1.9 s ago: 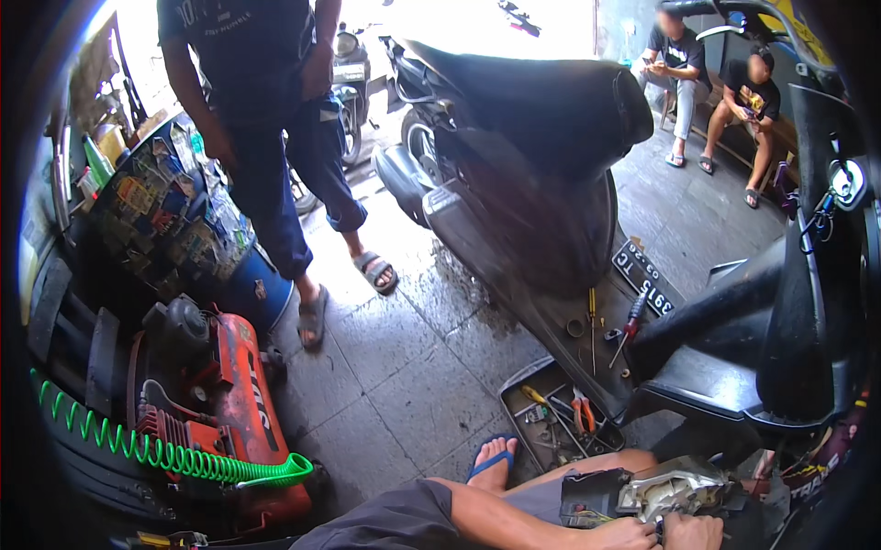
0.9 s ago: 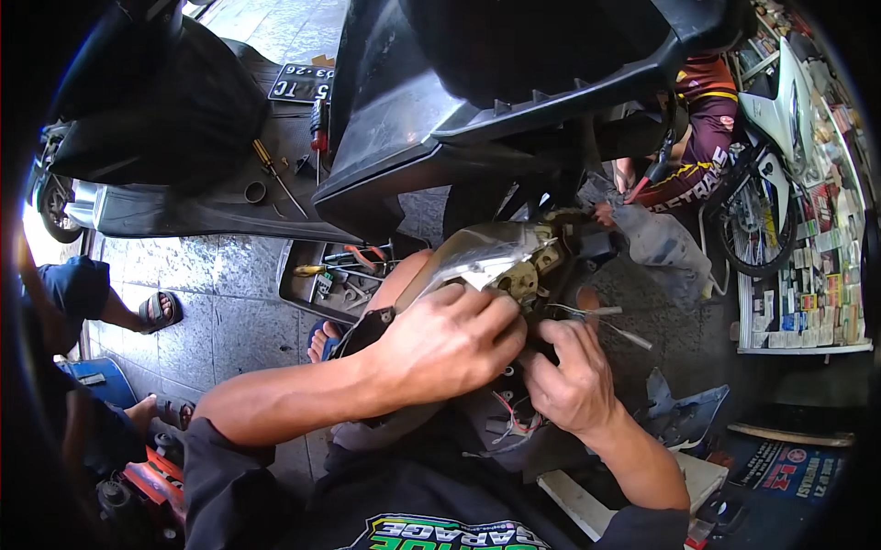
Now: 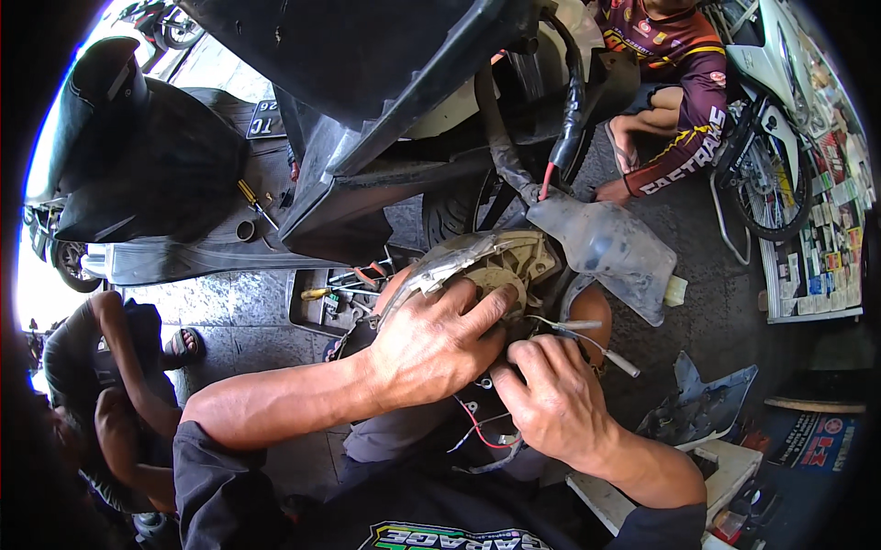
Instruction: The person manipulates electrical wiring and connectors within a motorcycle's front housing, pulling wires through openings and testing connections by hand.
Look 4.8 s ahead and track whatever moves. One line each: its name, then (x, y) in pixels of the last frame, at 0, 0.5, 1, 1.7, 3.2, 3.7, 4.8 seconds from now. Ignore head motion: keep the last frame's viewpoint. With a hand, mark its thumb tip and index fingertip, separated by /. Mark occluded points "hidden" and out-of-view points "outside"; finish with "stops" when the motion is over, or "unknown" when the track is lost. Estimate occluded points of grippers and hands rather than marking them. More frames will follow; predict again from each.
headlight housing assembly: (482, 282) (463, 308) (453, 324) (470, 315) (458, 309) (470, 307) (469, 305)
multicolored wiring harness: (512, 337) (498, 360) (511, 360) (534, 338) (500, 366) (481, 354) (493, 356)
left hand: (476, 358)/(494, 333) (398, 370)/(406, 369) (285, 386)/(289, 394) (302, 317)/(314, 320) (480, 400)/(476, 374) (459, 369)/(459, 352) (454, 363)/(453, 345)
right hand: (508, 389)/(513, 376) (511, 391)/(500, 363) (530, 388)/(512, 363) (593, 375)/(603, 337) (499, 428)/(501, 394) (476, 407)/(481, 372) (491, 425)/(502, 386)

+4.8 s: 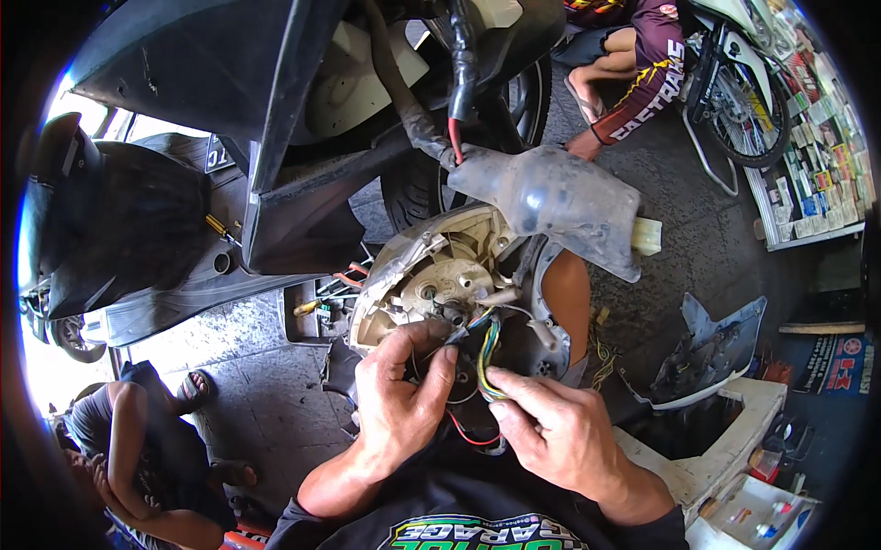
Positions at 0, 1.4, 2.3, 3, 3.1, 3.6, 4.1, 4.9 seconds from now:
headlight housing assembly: (447, 289) (446, 296) (445, 297) (458, 307) (464, 305) (466, 320) (470, 332) (446, 338)
multicolored wiring harness: (482, 337) (499, 329) (504, 333) (512, 333) (514, 332) (536, 335) (547, 342) (461, 353)
left hand: (445, 351)/(440, 333) (474, 336)/(458, 326) (476, 347)/(466, 333) (295, 372)/(299, 360) (309, 376)/(311, 368) (364, 386)/(389, 393) (366, 404)/(391, 404) (391, 422)/(398, 401)
right hand: (493, 410)/(497, 367) (553, 383)/(502, 344) (551, 376)/(537, 342) (548, 373)/(535, 345) (550, 375)/(539, 351) (570, 373)/(562, 353) (574, 369)/(568, 346) (471, 431)/(453, 419)

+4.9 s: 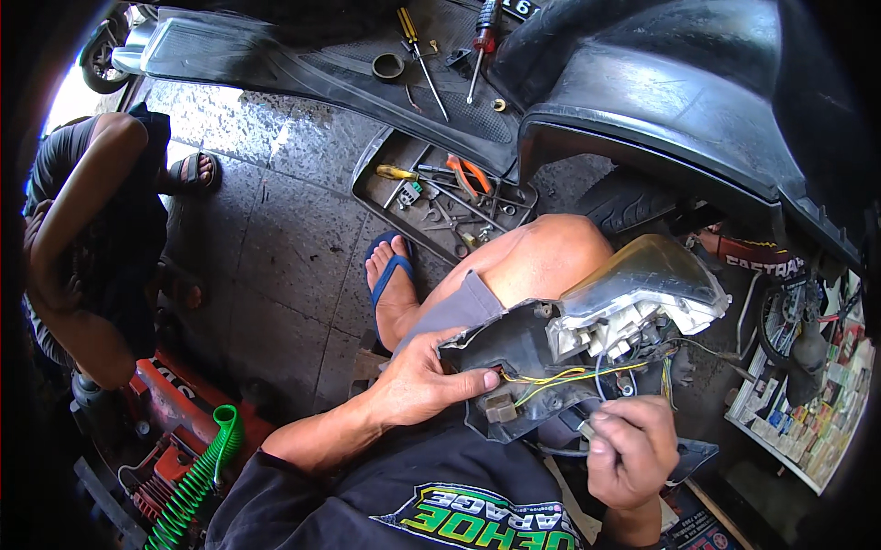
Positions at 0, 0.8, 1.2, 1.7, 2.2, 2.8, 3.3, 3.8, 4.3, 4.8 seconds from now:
headlight housing assembly: (613, 337) (606, 331) (609, 329) (636, 331) (637, 327) (619, 324) (611, 325) (596, 310) (594, 305) (587, 301)
left hand: (497, 378)/(503, 355) (477, 366)/(482, 356) (471, 367)/(487, 360) (499, 368)/(522, 344) (496, 353)/(510, 344) (463, 346)/(492, 326) (462, 341)/(486, 317) (457, 330)/(471, 290) (449, 329)/(464, 290) (440, 328)/(450, 280)
right hand: (597, 431)/(598, 417) (587, 423)/(589, 408) (581, 421)/(582, 405) (576, 409)/(576, 396) (579, 404)/(586, 395) (605, 386)/(624, 367) (618, 397)/(625, 374) (645, 399)/(653, 386) (603, 434)/(617, 412) (620, 439)/(632, 431)

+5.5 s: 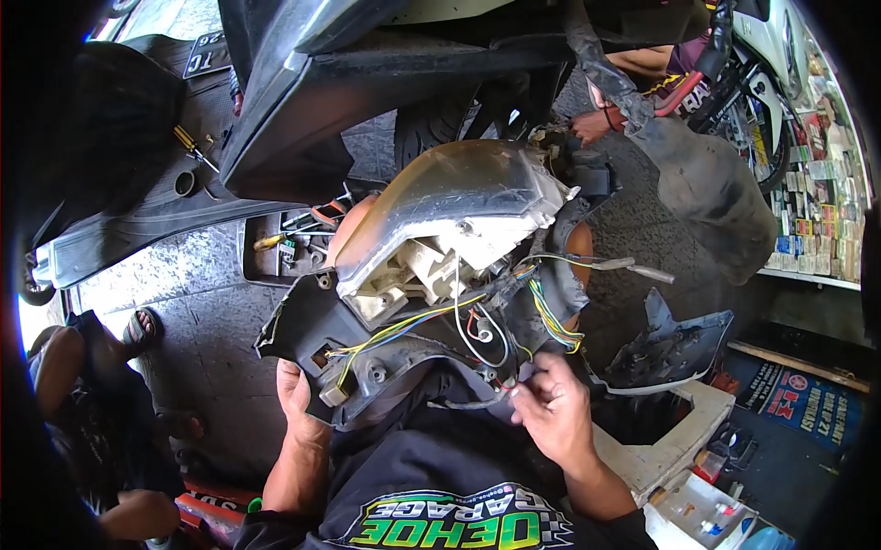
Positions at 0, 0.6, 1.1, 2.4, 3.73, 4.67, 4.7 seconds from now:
headlight housing assembly: (440, 268) (441, 264) (432, 261) (444, 240) (452, 260) stops
multicolored wiring harness: (502, 302) (504, 304) (504, 297) (520, 281) (501, 301) stops
left hand: (303, 365)/(303, 341) (298, 363)/(304, 343) (294, 355)/(302, 335) (290, 354)/(318, 331) (469, 498)/(456, 447) (464, 486)/(446, 470) (466, 487)/(446, 470)
right hand: (510, 390)/(522, 364) (585, 389)/(588, 387) (600, 374)/(597, 376) (538, 402)/(546, 379) (484, 463)/(487, 435) (534, 395)/(555, 354) (534, 392)/(554, 352)

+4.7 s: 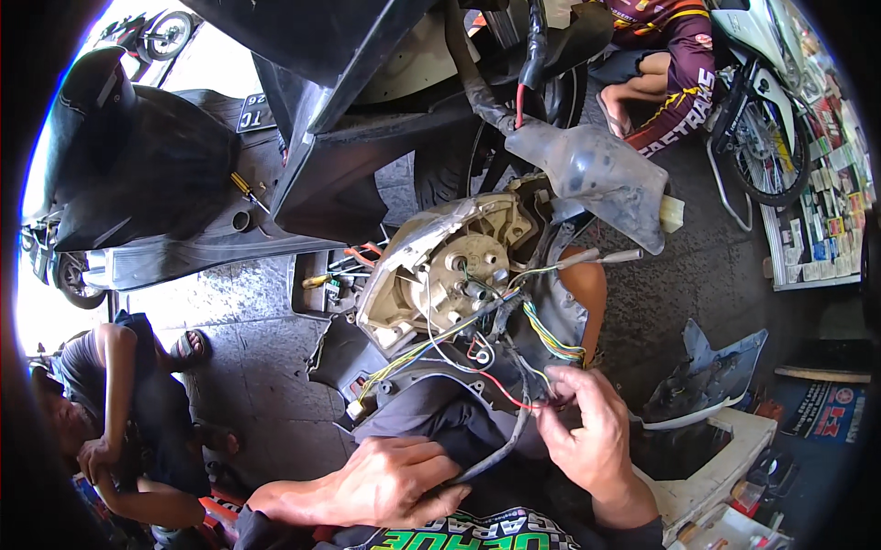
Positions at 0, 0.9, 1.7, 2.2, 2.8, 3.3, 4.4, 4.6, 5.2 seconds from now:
left hand: (464, 496)/(448, 478) (535, 446)/(545, 434) (565, 443)/(576, 435) (513, 528)/(532, 493) (500, 432)/(519, 408) (508, 428)/(518, 408) (473, 413)/(480, 400) (487, 406)/(494, 393) (594, 380)/(594, 330)
right hand: (537, 410)/(554, 369) (573, 433)/(566, 407) (588, 406)/(595, 371) (562, 402)/(566, 391) (567, 334)/(581, 318) (614, 304)/(615, 270) (614, 355)/(624, 335) (614, 338)/(615, 317) (596, 344)/(602, 320)

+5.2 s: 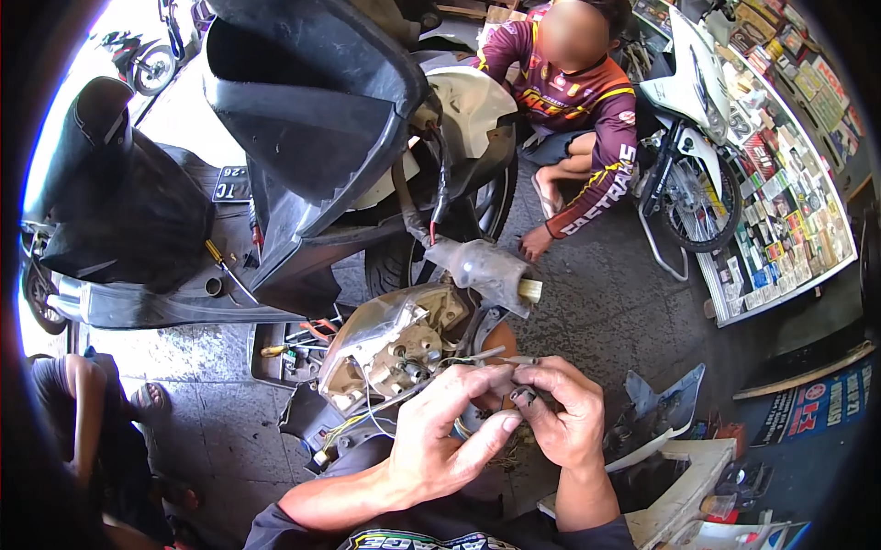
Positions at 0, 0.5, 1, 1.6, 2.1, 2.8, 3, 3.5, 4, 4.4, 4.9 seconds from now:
left hand: (510, 415)/(507, 378) (483, 406)/(488, 406) (464, 393)/(473, 418) (469, 424)/(480, 428) (500, 458)/(501, 433) (508, 529)/(515, 516) (515, 515)/(523, 502) (513, 499)/(515, 476) (445, 452)/(439, 416) (436, 443)/(424, 411) (430, 436)/(423, 414)
right hand: (516, 392)/(516, 372) (485, 420)/(498, 394) (497, 433)/(500, 430) (493, 442)/(494, 433) (506, 448)/(495, 430) (492, 487)/(516, 483) (493, 485)/(514, 474) (487, 510)/(526, 478) (559, 429)/(578, 398) (532, 383)/(570, 332) (518, 358)/(534, 331)

